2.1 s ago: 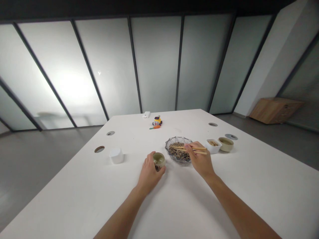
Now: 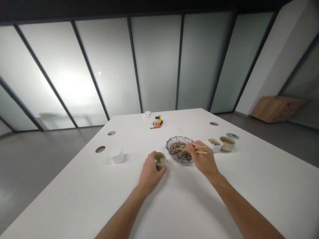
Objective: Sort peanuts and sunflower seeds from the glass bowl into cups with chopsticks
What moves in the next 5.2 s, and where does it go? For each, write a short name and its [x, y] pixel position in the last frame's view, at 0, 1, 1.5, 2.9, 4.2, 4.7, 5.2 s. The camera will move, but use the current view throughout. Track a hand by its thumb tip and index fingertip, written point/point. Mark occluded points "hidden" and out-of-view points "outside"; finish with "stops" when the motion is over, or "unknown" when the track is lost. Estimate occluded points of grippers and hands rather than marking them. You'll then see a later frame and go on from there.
right hand: [188, 143]/[188, 152] [191, 143]/[190, 152] [192, 143]/[190, 151] [186, 145]/[185, 149] [186, 145]/[184, 149] [192, 141]/[190, 146] [195, 137]/[194, 144]

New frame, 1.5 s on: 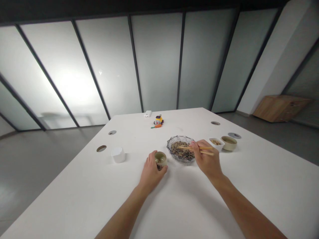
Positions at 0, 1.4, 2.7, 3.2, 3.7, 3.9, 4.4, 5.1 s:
right hand: [193, 142]/[191, 150] [188, 144]/[186, 148] [187, 145]/[185, 149] [193, 141]/[191, 145] [196, 137]/[195, 143] [202, 135]/[198, 141] [193, 141]/[191, 143] [194, 140]/[193, 144]

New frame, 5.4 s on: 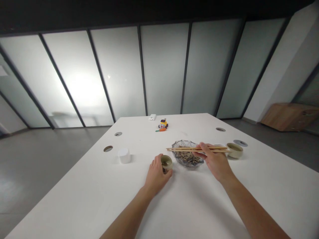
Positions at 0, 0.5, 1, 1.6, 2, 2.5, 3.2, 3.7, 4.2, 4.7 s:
pair of wooden chopsticks: [198, 150] [201, 152] [194, 155] [199, 157] [197, 157] [205, 154] [206, 157] [203, 157] [201, 157] [208, 153]
right hand: [201, 143]/[198, 148] [199, 146]/[197, 150] [190, 150]/[188, 154] [197, 152]/[194, 156] [194, 153]/[192, 156] [205, 148]/[202, 153] [200, 153]/[198, 155] [197, 155]/[195, 156] [197, 154]/[195, 156] [209, 146]/[205, 150]

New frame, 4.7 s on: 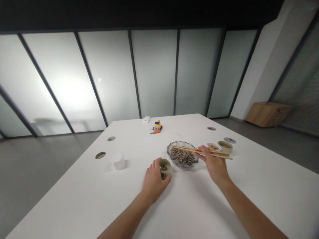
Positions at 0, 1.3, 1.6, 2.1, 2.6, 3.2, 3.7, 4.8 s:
pair of wooden chopsticks: [202, 152] [195, 156] [194, 156] [195, 157] [195, 158] [204, 152] [191, 159] [193, 157]
right hand: [202, 146]/[199, 150] [192, 153]/[189, 155] [192, 153]/[189, 155] [192, 154]/[189, 155] [191, 154]/[189, 156] [203, 145]/[200, 149] [196, 149]/[192, 155] [190, 154]/[189, 158]

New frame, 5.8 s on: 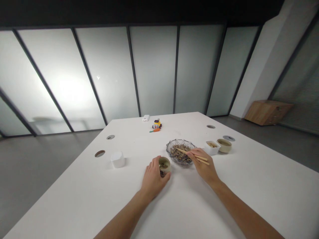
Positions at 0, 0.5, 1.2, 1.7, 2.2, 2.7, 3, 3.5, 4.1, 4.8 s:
right hand: [189, 153]/[187, 156] [194, 148]/[192, 151] [198, 146]/[193, 150] [192, 150]/[190, 154] [189, 152]/[187, 155] [192, 149]/[190, 153] [192, 149]/[190, 153] [191, 150]/[189, 153] [197, 148]/[194, 152] [192, 150]/[191, 153]

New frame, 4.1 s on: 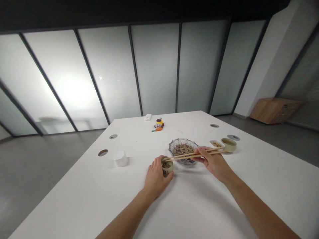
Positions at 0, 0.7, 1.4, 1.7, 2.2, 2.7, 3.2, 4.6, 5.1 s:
pair of wooden chopsticks: [195, 155] [199, 153] [204, 150] [197, 153] [197, 154] [196, 154] [195, 156] [201, 151] [202, 151]
right hand: [200, 147]/[198, 152] [196, 149]/[195, 153] [204, 143]/[201, 148] [201, 145]/[198, 151] [194, 151]/[192, 153] [193, 152]/[191, 154] [199, 147]/[196, 152] [202, 145]/[199, 148] [200, 146]/[195, 149]

